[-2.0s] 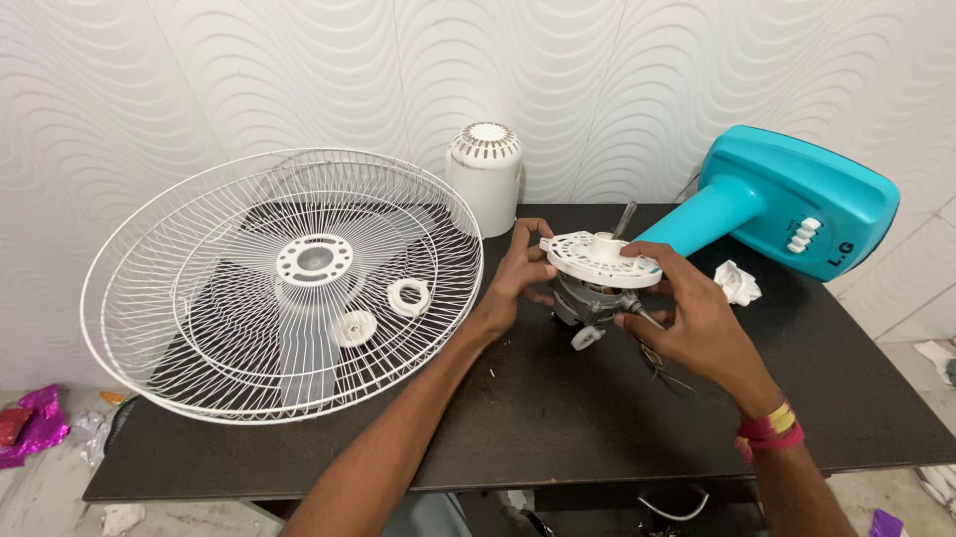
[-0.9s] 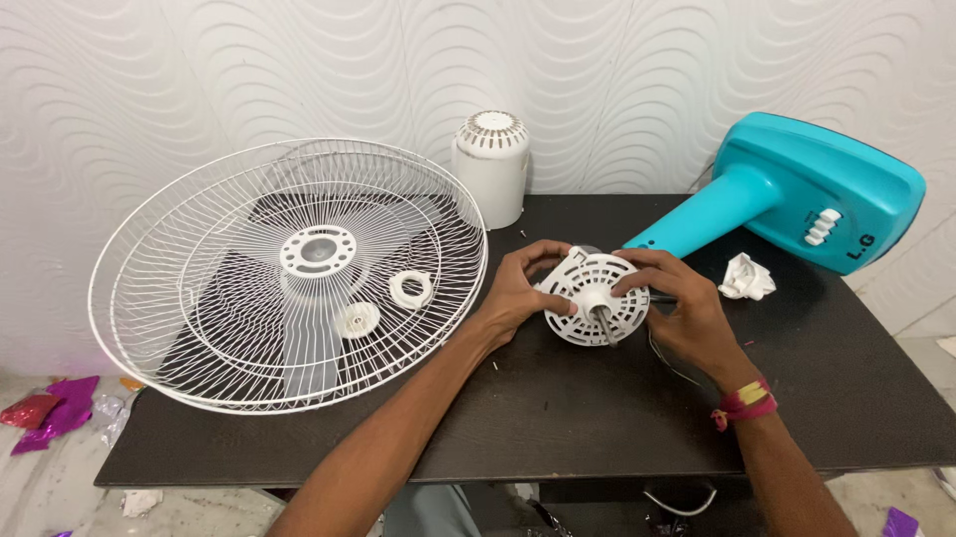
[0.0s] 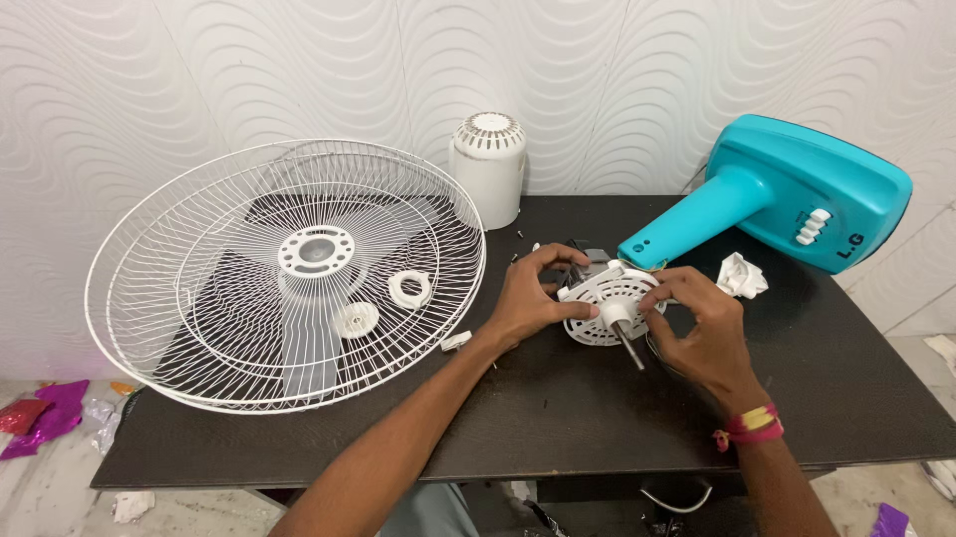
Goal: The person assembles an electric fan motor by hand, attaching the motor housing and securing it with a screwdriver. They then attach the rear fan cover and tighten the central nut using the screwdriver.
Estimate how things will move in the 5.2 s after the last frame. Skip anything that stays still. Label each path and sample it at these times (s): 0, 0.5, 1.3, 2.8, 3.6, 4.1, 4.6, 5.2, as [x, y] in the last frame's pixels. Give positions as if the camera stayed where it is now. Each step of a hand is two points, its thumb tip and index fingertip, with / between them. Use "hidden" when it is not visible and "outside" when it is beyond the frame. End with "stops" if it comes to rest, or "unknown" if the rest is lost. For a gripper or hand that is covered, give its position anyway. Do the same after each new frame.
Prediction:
fan motor with white perforated cover plate: [606, 298] [624, 299] [609, 298] [609, 291] [621, 293] [623, 297] stops
small metal screw: hidden [511, 261] [511, 261] hidden hidden hidden hidden [628, 314]
left hand: [595, 315]/[586, 267] [600, 331]/[595, 262] [597, 330]/[605, 266] [535, 229]/[530, 212] [523, 290]/[514, 262] [535, 296]/[533, 269] [590, 271]/[585, 264] [625, 318]/[619, 302]
right hand: [647, 311]/[649, 302] [661, 324]/[696, 300] [636, 290]/[645, 256] [649, 296]/[653, 295] [661, 297]/[666, 294] [675, 300]/[698, 277] [643, 311]/[652, 299] [624, 323]/[641, 308]

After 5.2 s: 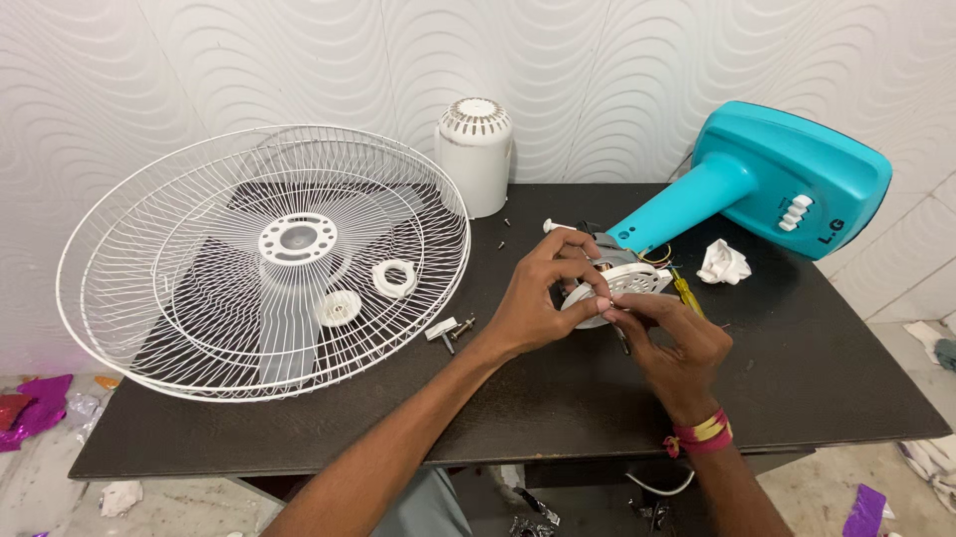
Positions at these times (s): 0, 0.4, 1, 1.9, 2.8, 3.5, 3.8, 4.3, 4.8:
fan motor with white perforated cover plate: [614, 283] [609, 286] [604, 284] [592, 282] [560, 236] [562, 233] [562, 233] [560, 229] [555, 235]
left hand: [610, 308]/[604, 291] [604, 318]/[599, 272] [604, 302]/[580, 246] [586, 265]/[572, 257] [530, 223]/[548, 239] [531, 230]/[544, 241] [542, 245]/[551, 250] [542, 245]/[548, 249] [554, 248]/[545, 251]
right hand: [609, 313]/[626, 298] [633, 298]/[639, 288] [630, 288]/[631, 282] [624, 284]/[621, 281] [590, 185]/[587, 195] [600, 185]/[595, 193] [603, 190]/[599, 196] [607, 179]/[603, 188] [588, 188]/[587, 194]

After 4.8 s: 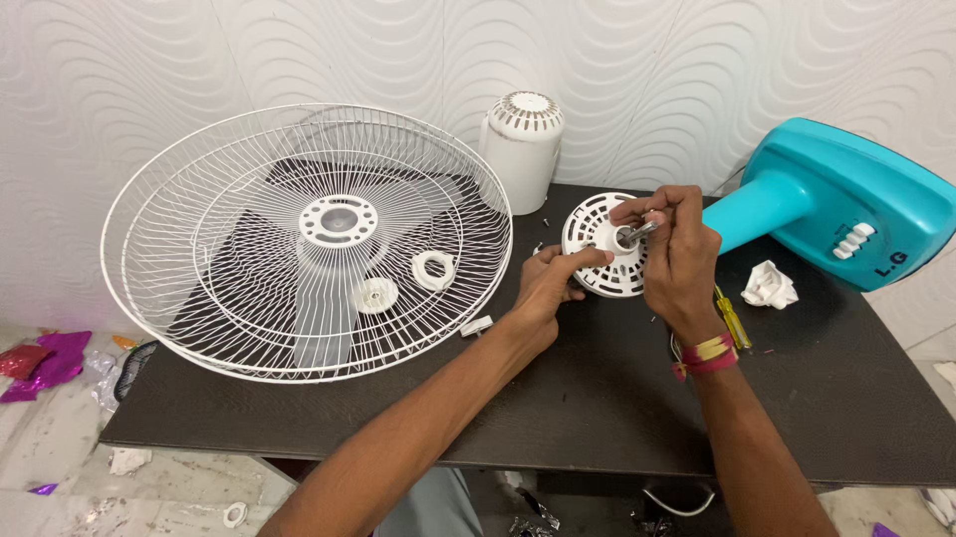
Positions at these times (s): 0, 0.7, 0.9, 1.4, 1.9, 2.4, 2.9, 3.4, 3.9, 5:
left hand: [604, 259]/[589, 260] [597, 263]/[584, 258] [598, 263]/[583, 258] [602, 267]/[583, 258] [600, 265]/[581, 254] [599, 264]/[579, 254] [599, 267]/[579, 245] [597, 265]/[574, 244] [565, 246]/[575, 244] [559, 253]/[558, 242]
right hand: [654, 201]/[650, 207] [612, 227]/[614, 218] [621, 224]/[620, 224] [626, 223]/[634, 226] [611, 226]/[616, 217] [601, 244]/[604, 227] [593, 242]/[587, 228] [595, 245]/[589, 229] [600, 247]/[591, 238] [603, 246]/[601, 236]

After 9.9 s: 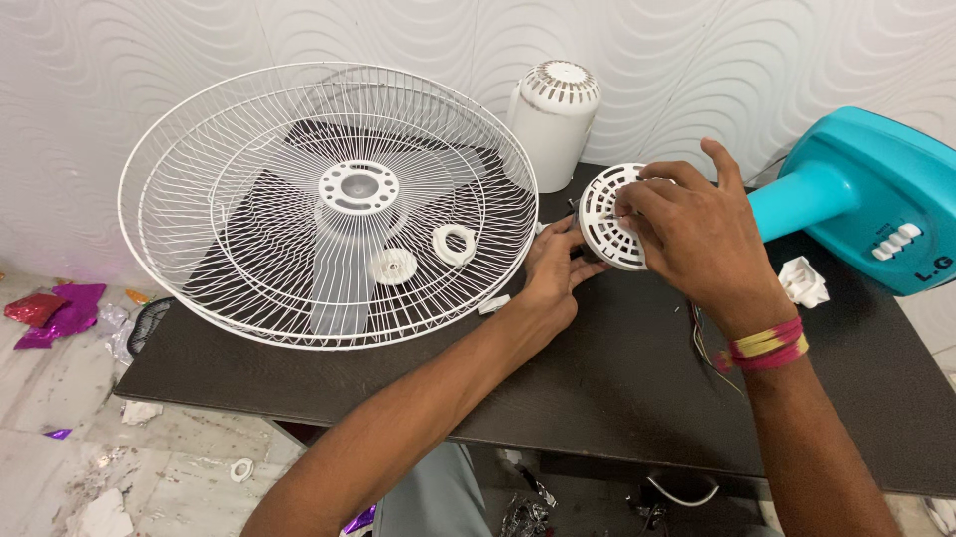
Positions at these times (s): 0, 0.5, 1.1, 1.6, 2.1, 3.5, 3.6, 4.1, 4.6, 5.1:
right hand: [623, 220]/[626, 211] [626, 222]/[626, 216] [619, 219]/[619, 217] [615, 217]/[616, 201] [605, 223]/[619, 197] [616, 227]/[611, 201] [613, 225]/[612, 202] [611, 222]/[612, 197] [623, 275]/[637, 174] [641, 287]/[651, 191]

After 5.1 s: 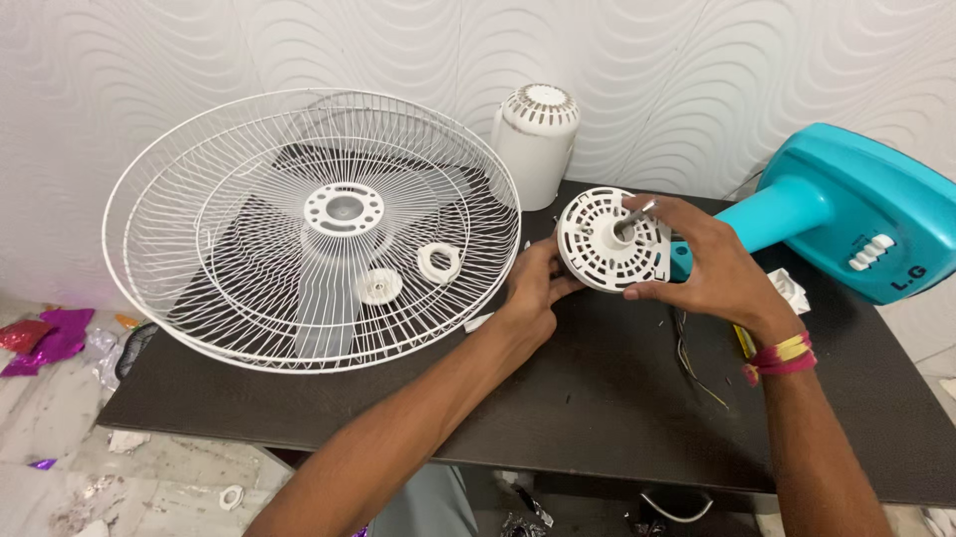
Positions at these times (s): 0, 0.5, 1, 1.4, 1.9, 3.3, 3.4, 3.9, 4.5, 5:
fan motor with white perforated cover plate: [612, 242] [613, 237] [614, 237] [617, 235] [620, 233] [605, 232] [605, 228] [605, 230] [598, 227] [596, 228]
left hand: [562, 236]/[579, 238] [565, 229]/[563, 249] [565, 227]/[568, 252] [567, 230]/[572, 245] [586, 235]/[567, 237] [616, 284]/[591, 211] [613, 283]/[588, 210] [615, 273]/[585, 201] [614, 274]/[585, 204] [621, 278]/[584, 208]
right hand: [625, 301]/[631, 207] [632, 282]/[631, 205] [636, 277]/[637, 208] [644, 270]/[637, 211] [647, 253]/[643, 206] [583, 279]/[593, 217] [587, 274]/[595, 216] [604, 263]/[604, 214] [602, 250]/[600, 200] [612, 234]/[604, 197]

